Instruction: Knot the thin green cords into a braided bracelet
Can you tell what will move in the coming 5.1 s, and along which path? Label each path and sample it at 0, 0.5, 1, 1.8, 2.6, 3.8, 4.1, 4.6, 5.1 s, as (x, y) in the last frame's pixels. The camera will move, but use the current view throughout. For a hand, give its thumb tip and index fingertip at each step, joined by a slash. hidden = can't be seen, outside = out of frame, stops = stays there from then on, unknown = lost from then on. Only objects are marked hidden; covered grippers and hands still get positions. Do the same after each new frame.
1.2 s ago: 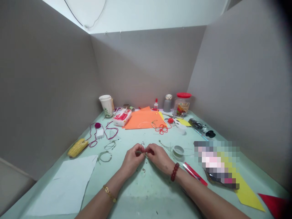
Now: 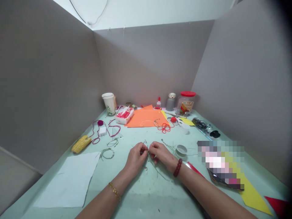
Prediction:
thin green cord bracelet with loose ends: (149, 153) (149, 155) (148, 155) (149, 156) (147, 155) (151, 161) (150, 160) (148, 159) (148, 157)
left hand: (145, 152)/(148, 152) (146, 152)/(147, 153) (142, 154)/(144, 154) (142, 156)/(145, 156) (142, 156)/(145, 157) (153, 159)/(152, 163) (152, 163)/(151, 166) (152, 165)/(150, 167) (152, 166)/(151, 168)
right hand: (151, 151)/(151, 151) (158, 152)/(156, 153) (154, 149)/(153, 150) (155, 149)/(157, 152) (152, 152)/(150, 156) (152, 155)/(152, 155) (151, 157)/(156, 156) (150, 158)/(155, 155) (150, 155)/(155, 152)

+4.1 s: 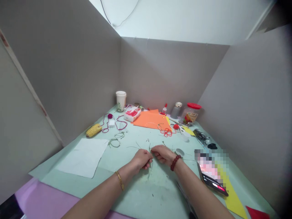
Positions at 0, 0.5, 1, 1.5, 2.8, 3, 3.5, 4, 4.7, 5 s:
left hand: (152, 157)/(151, 160) (152, 159)/(151, 160) (152, 160)/(151, 161) (152, 160)/(151, 162) (146, 147)/(148, 150) (146, 149)/(147, 149) (145, 149)/(146, 152) (144, 151)/(143, 150) (143, 145)/(144, 148) (142, 146)/(143, 148)
right hand: (153, 152)/(157, 152) (151, 153)/(156, 152) (151, 151)/(157, 149) (151, 151)/(157, 149) (152, 150)/(154, 150) (152, 150)/(156, 151) (156, 151)/(156, 154) (156, 152)/(155, 155) (151, 154)/(152, 156) (151, 153)/(151, 156)

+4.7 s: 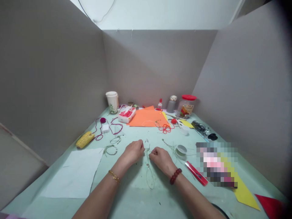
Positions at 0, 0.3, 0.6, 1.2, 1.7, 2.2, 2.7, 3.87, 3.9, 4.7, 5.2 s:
left hand: (142, 148)/(143, 151) (141, 150)/(143, 152) (141, 150)/(143, 152) (142, 149)/(144, 151) (146, 151)/(146, 152) (150, 154)/(147, 155) (148, 149)/(147, 152) (144, 149)/(145, 152) (144, 148)/(145, 151) (155, 153)/(149, 155) (153, 155)/(148, 156)
right hand: (152, 156)/(153, 159) (152, 155)/(152, 158) (150, 155)/(149, 157) (152, 159)/(151, 161) (154, 155)/(156, 157) (154, 159)/(157, 161) (156, 159)/(157, 160) (152, 159)/(154, 161) (153, 159)/(154, 161) (156, 156)/(157, 158) (158, 154)/(159, 156)

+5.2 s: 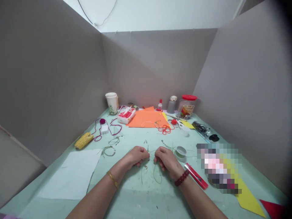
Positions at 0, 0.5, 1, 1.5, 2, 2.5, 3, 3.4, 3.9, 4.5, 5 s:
right hand: (156, 156)/(157, 158) (153, 158)/(156, 159) (156, 153)/(156, 159) (156, 149)/(155, 150) (154, 150)/(156, 151) (154, 150)/(156, 152) (155, 152)/(152, 157) (156, 159)/(152, 158) (152, 155)/(153, 159) (155, 157)/(153, 163) (154, 153)/(156, 158)

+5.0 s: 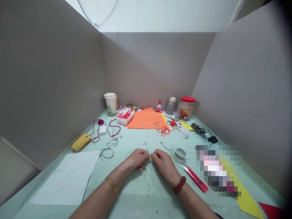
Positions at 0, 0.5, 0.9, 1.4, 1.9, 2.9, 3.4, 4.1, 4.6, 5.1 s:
left hand: (152, 156)/(148, 158) (154, 155)/(147, 159) (156, 160)/(149, 162) (156, 163)/(148, 165) (155, 164)/(148, 165) (154, 168)/(147, 166) (152, 167)/(147, 166) (146, 157)/(145, 159) (150, 159)/(148, 159) (152, 157)/(148, 157)
right hand: (153, 155)/(155, 160) (153, 158)/(152, 162) (153, 155)/(153, 159) (155, 150)/(157, 154) (157, 146)/(158, 147) (153, 147)/(155, 148) (153, 152)/(155, 153) (152, 157)/(156, 158) stops

